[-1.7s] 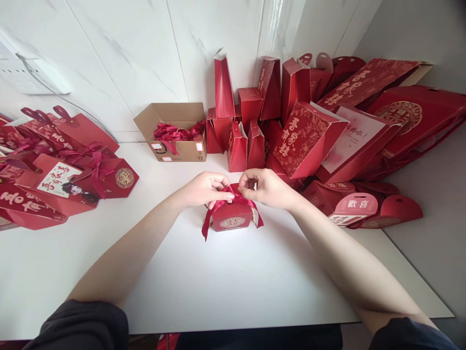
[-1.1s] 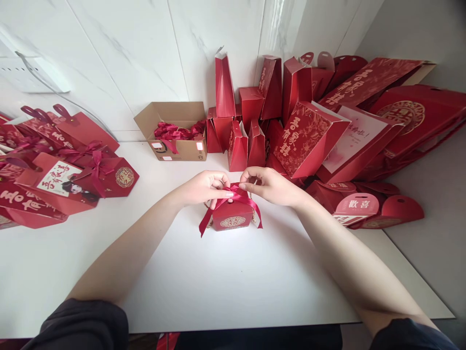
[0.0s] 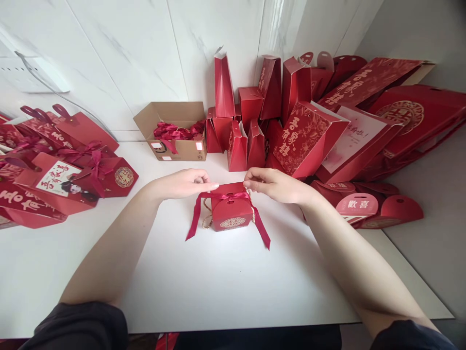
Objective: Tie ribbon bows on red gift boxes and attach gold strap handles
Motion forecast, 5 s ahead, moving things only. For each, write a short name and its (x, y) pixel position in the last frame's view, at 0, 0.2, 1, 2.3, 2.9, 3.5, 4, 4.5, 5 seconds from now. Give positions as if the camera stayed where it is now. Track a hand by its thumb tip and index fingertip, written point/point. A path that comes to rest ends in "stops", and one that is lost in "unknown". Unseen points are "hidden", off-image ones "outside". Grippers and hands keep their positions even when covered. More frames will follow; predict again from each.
left hand: (218, 186)/(208, 192) (217, 200)/(200, 205) (223, 195)/(218, 206) (219, 198)/(210, 204) (220, 189)/(228, 194) (231, 191)/(231, 195) (228, 196)/(230, 191) (228, 200)/(234, 196) (229, 202)/(233, 198)
right hand: (248, 186)/(250, 191) (241, 199)/(246, 196) (245, 205)/(253, 208) (241, 194)/(252, 198) (242, 192)/(253, 199) (243, 193)/(253, 199) (244, 193)/(249, 201) (235, 196)/(226, 196) (235, 197)/(225, 198)

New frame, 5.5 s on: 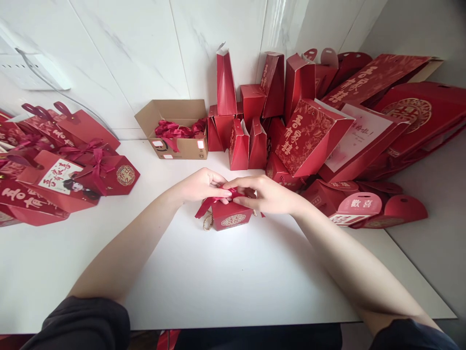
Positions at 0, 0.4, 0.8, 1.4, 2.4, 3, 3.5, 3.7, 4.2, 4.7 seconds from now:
left hand: (233, 195)/(233, 196) (235, 194)/(231, 191) (234, 196)/(225, 191) (233, 195)/(224, 192) (232, 188)/(225, 191) (233, 188)/(226, 192) (234, 187)/(224, 191) (233, 186)/(224, 190) (235, 192)/(229, 190) (229, 197)/(230, 195)
right hand: (237, 197)/(226, 195) (235, 190)/(237, 193) (233, 185)/(236, 192) (233, 190)/(234, 192) (235, 194)/(232, 196) (233, 197)/(230, 190) (233, 192)/(234, 194) (234, 191)/(233, 194) (235, 196)/(231, 201) (237, 191)/(233, 189)

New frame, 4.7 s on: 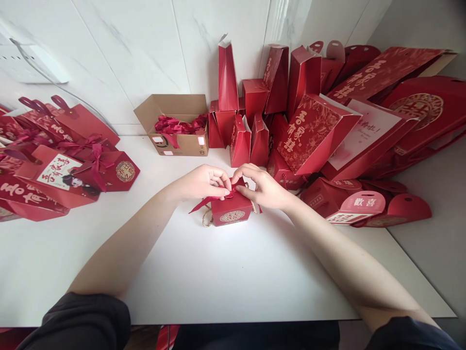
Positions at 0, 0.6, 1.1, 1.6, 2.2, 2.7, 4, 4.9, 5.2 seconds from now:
crimson satin ribbon: (227, 194) (231, 191) (232, 191) (228, 192) (228, 194) (231, 198) (237, 199) stops
left hand: (230, 194)/(230, 193) (226, 191)/(234, 191) (225, 190)/(230, 194) (222, 190)/(222, 187) (220, 188)/(220, 195) (218, 193)/(214, 203) (228, 207)/(232, 204) (232, 196)/(229, 198) (232, 199)/(228, 200)
right hand: (238, 189)/(234, 187) (237, 191)/(235, 192) (235, 186)/(230, 192) (231, 194)/(228, 195) (232, 197)/(231, 197) (236, 194)/(241, 197) (246, 187)/(244, 192) (238, 195)/(243, 198) (240, 192)/(244, 195)

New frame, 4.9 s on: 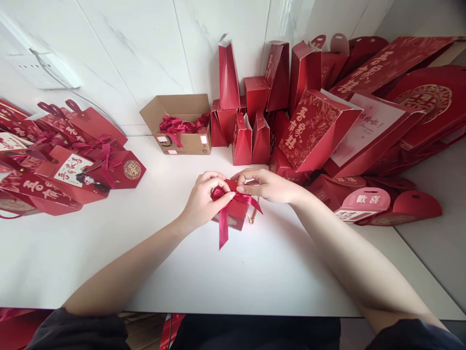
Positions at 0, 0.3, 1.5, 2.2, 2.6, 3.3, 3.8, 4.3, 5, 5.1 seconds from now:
left hand: (232, 193)/(229, 194) (232, 195)/(228, 197) (234, 206)/(217, 197) (233, 206)/(219, 196) (233, 207)/(217, 200) (218, 201)/(227, 198) (214, 198)/(227, 193) (221, 191)/(222, 196) stops
right hand: (237, 191)/(242, 194) (239, 188)/(243, 192) (239, 192)/(251, 199) (240, 194)/(251, 199) (239, 193)/(249, 199) (240, 195)/(250, 199) (239, 191)/(249, 198) stops

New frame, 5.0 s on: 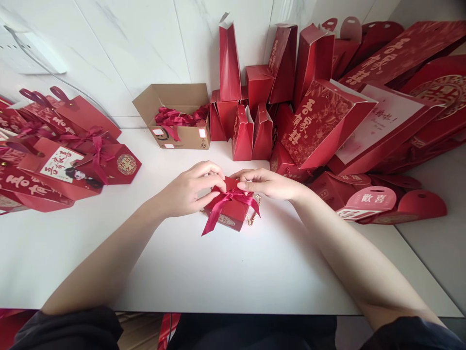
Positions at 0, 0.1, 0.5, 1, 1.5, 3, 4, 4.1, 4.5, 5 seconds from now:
left hand: (218, 192)/(225, 195) (217, 191)/(224, 195) (221, 194)/(216, 198) (228, 195)/(215, 202) (226, 188)/(216, 199) (222, 182)/(217, 200) (225, 183)/(220, 202) (226, 184)/(220, 202) (223, 183)/(213, 202) (223, 182)/(219, 201)
right hand: (239, 188)/(247, 196) (239, 188)/(247, 196) (239, 187)/(246, 196) (240, 190)/(250, 196) (243, 176)/(244, 179) (248, 198)/(261, 205) (238, 191)/(246, 199) (238, 193)/(249, 200) (237, 196)/(256, 205) (264, 203)/(276, 209)

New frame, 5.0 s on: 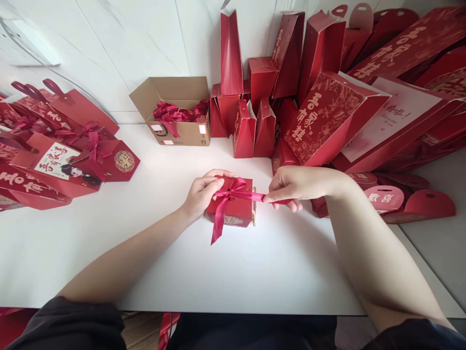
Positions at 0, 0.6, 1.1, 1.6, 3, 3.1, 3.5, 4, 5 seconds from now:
small red gift box with gold emblem: (231, 202) (234, 206) (229, 204) (226, 203) (227, 202) (228, 202) (232, 200) (245, 207) (246, 208)
crimson satin ribbon: (230, 193) (233, 199) (228, 194) (227, 193) (229, 192) (226, 193) (231, 192) (246, 202) (245, 203)
left hand: (224, 180)/(220, 199) (230, 182)/(229, 203) (224, 176)/(212, 199) (217, 170)/(219, 190) (226, 192)/(225, 180) (215, 183)/(210, 178) (214, 209)/(211, 227) (221, 210)/(221, 226) (219, 215)/(222, 210)
right hand: (266, 202)/(279, 208) (240, 190)/(243, 195) (241, 190)/(251, 199) (243, 190)/(250, 199) (236, 178)/(239, 191) (235, 176)/(235, 189) (245, 187)/(249, 202) (261, 194)/(268, 211) (262, 189)/(268, 209)

